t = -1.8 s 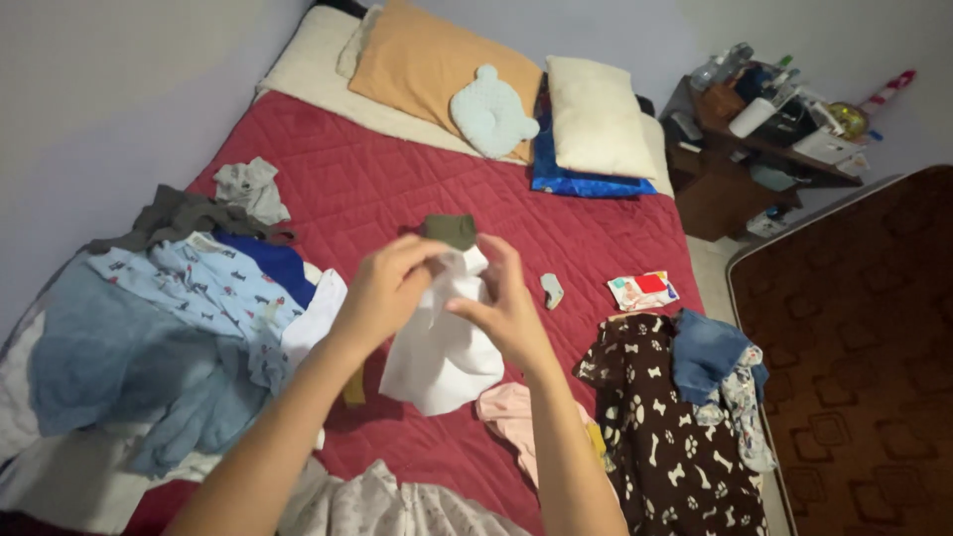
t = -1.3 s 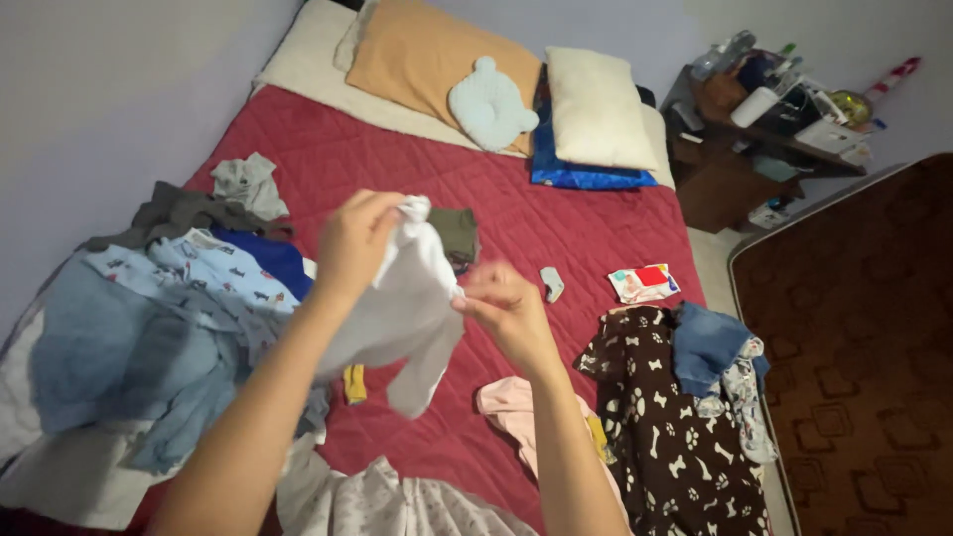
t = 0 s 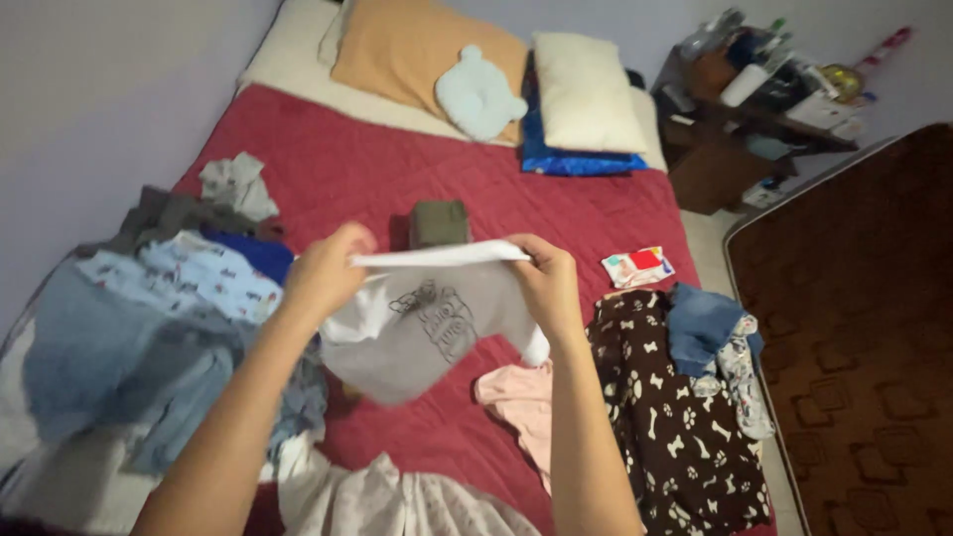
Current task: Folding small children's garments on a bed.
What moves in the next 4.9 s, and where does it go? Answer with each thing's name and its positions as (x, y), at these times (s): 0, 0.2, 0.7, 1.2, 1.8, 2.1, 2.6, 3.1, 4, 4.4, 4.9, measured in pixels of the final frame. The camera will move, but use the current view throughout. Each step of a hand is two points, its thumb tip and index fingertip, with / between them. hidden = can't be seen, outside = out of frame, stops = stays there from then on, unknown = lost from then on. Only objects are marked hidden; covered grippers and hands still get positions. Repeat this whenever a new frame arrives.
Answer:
white printed baby shirt: (432, 316) (445, 314) (424, 304) (415, 307) (435, 316) (432, 309) (401, 307) (409, 284) (408, 282) (406, 312) (397, 307)
left hand: (361, 257)/(368, 240) (347, 268)/(362, 253) (346, 252)/(361, 244) (323, 228)/(332, 228) (430, 290)/(439, 248) (415, 276)/(409, 214) (447, 259)/(422, 239) (403, 246)/(387, 235) (398, 248)/(388, 232) (419, 237)/(427, 235) (396, 190)/(423, 202)
right hand: (503, 260)/(495, 247) (505, 257)/(509, 252) (523, 290)/(532, 263) (524, 255)/(514, 261) (438, 279)/(440, 252) (454, 276)/(448, 261) (448, 301)/(449, 283) (499, 267)/(493, 263) (508, 261)/(498, 258) (549, 258)/(492, 274) (431, 339)/(389, 328)

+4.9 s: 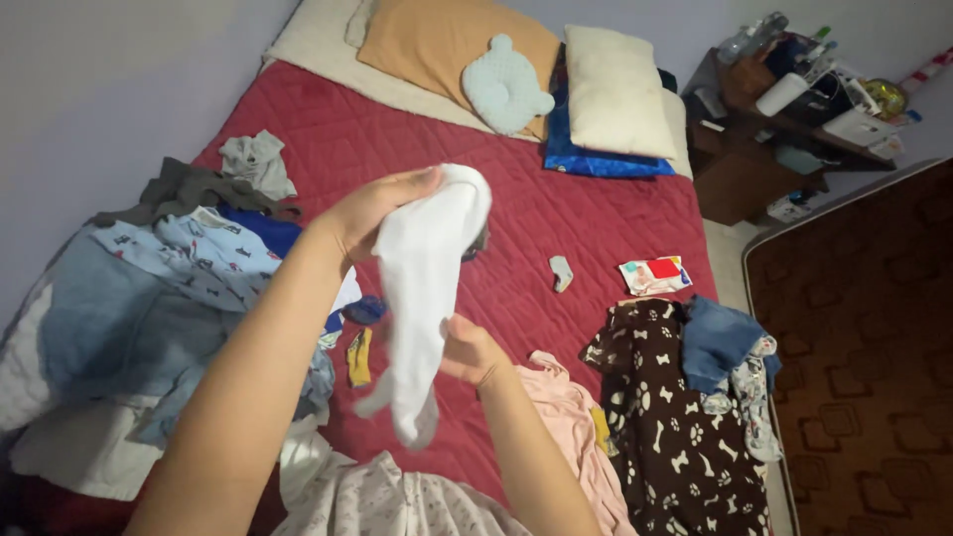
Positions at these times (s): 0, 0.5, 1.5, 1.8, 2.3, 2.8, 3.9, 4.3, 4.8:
white printed baby shirt: (421, 290) (478, 278) (446, 298) (421, 324) (451, 293) (447, 318) (431, 306) (441, 300) (437, 270)
left hand: (434, 169)/(459, 184) (445, 269)/(462, 267) (439, 283)/(451, 275) (423, 269)/(398, 237) (415, 267)/(427, 275) (419, 277)/(421, 276) (400, 208)/(433, 236) (418, 252)/(431, 240) (421, 206)/(438, 225)
right hand: (452, 326)/(409, 310) (468, 267)/(484, 240) (485, 275)/(465, 264) (482, 291)/(486, 253) (488, 286)/(483, 280) (492, 286)/(494, 283) (498, 267)/(492, 266) (498, 293)/(498, 265) (489, 282)/(503, 234)

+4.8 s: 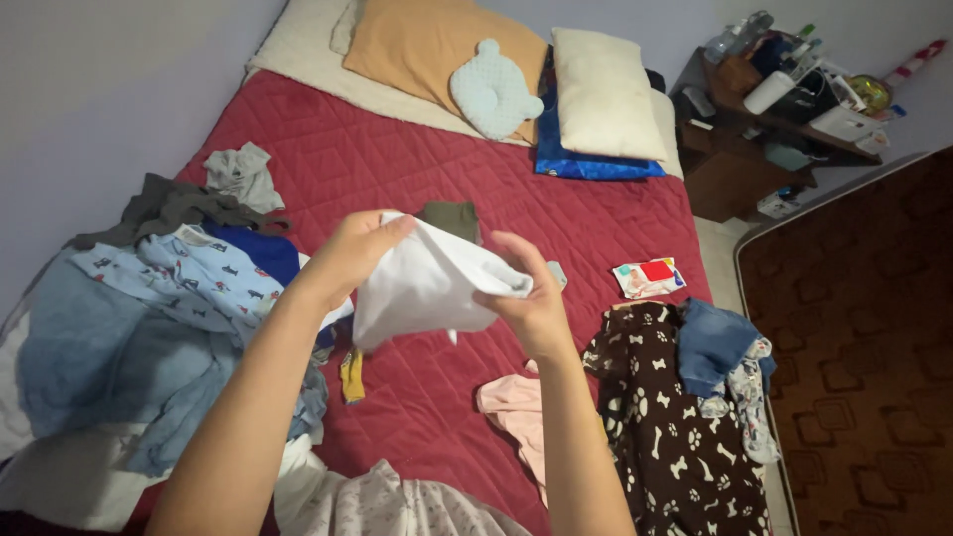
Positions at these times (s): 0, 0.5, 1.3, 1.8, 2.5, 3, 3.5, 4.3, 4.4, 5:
white printed baby shirt: (426, 283) (425, 322) (431, 318) (446, 280) (442, 292) (446, 291) (422, 377) (425, 360) (427, 362) (430, 372)
left hand: (408, 219)/(425, 236) (398, 214)/(414, 231) (418, 273)/(428, 270) (418, 275)/(399, 199) (445, 245)/(446, 225) (424, 330)/(441, 318) (397, 454)/(408, 452) (395, 422)/(401, 387) (398, 427)/(411, 405) (397, 421)/(408, 418)
right hand: (479, 294)/(491, 244) (504, 259)/(519, 233) (470, 268)/(478, 239) (478, 297)/(481, 249) (492, 255)/(497, 226) (486, 332)/(481, 309) (436, 465)/(426, 454) (458, 413)/(457, 394) (452, 426)/(446, 406) (450, 422)/(438, 408)

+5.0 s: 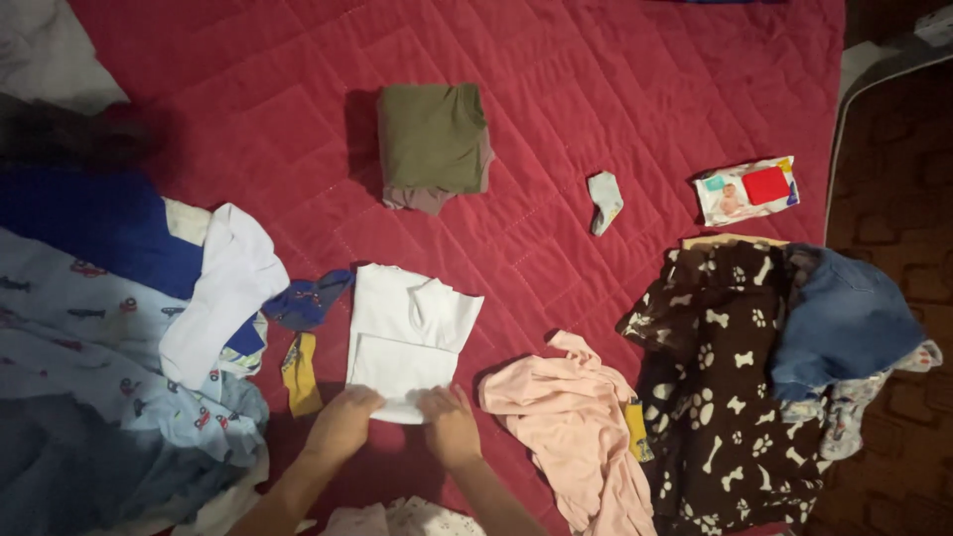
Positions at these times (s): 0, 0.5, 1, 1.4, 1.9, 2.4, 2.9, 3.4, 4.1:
white printed baby shirt: (408, 342) (401, 354) (409, 344) (426, 330) (408, 367) (402, 414) (382, 424) (380, 437) (392, 412)
left hand: (365, 411)/(381, 402) (368, 340)/(361, 323) (393, 349)/(391, 345) (423, 409)/(436, 374) (445, 488)/(455, 451) (314, 362)/(322, 351) (313, 378)/(316, 324) (326, 352)/(322, 302) (372, 394)/(340, 340)
right hand: (433, 420)/(418, 400) (448, 354)/(452, 342) (437, 351)/(466, 347) (491, 364)/(434, 353) (469, 394)/(443, 386) (467, 430)/(423, 398) (459, 438)/(406, 406) (452, 448)/(402, 420) (427, 413)/(427, 385)

